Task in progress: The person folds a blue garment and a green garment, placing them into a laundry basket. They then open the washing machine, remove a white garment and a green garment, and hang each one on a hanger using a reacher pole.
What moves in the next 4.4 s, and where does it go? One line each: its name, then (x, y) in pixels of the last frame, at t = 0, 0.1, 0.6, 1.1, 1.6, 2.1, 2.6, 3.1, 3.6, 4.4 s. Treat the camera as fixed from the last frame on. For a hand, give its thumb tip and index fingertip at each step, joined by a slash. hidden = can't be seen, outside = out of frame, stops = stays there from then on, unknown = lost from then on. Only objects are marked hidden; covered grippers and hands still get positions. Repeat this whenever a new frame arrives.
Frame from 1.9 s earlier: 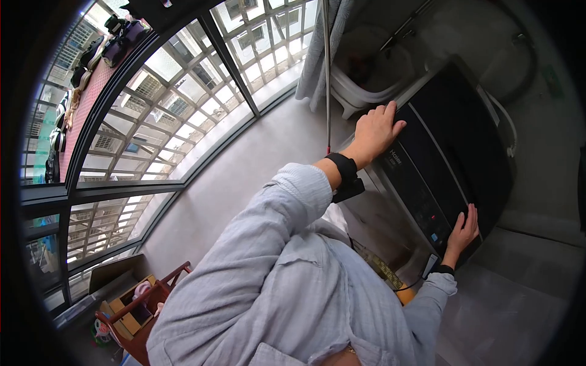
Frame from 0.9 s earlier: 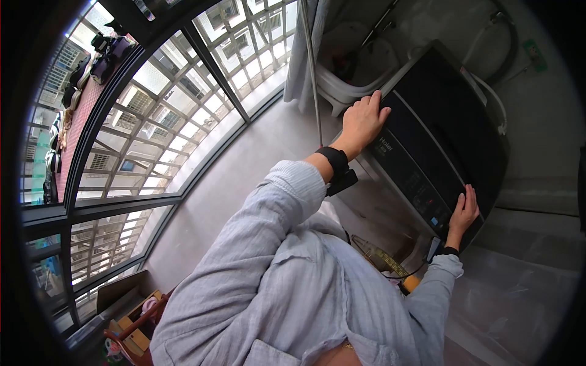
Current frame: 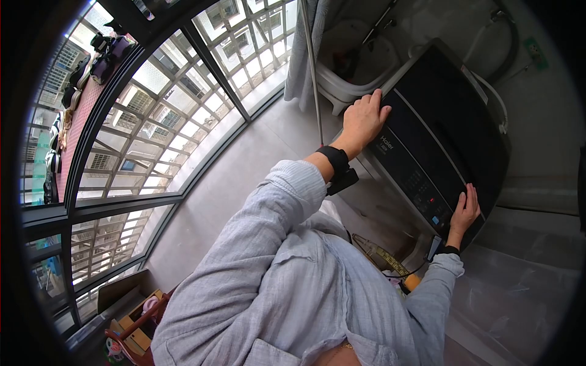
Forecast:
right hand: (464, 193)/(469, 184) (464, 193)/(469, 184) (471, 194)/(485, 192) stops

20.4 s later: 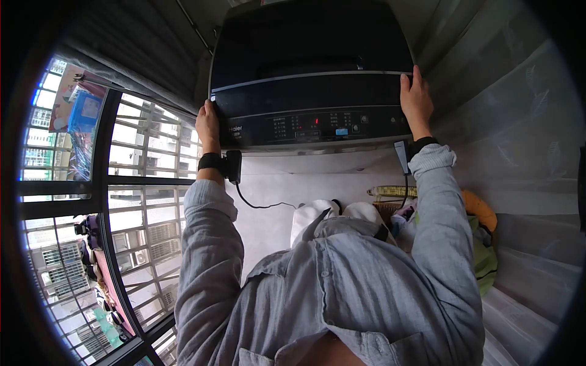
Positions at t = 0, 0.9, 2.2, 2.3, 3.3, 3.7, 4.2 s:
left hand: (208, 99)/(208, 104) (214, 97)/(206, 95) (209, 98)/(207, 97) (210, 98)/(207, 96) (228, 103)/(213, 92) (233, 107)/(215, 99) (245, 109)/(225, 94)
right hand: (404, 76)/(416, 68) (389, 80)/(404, 64) (394, 79)/(403, 65) (394, 80)/(404, 66) (399, 84)/(414, 73) (389, 87)/(409, 72) (383, 84)/(400, 66)

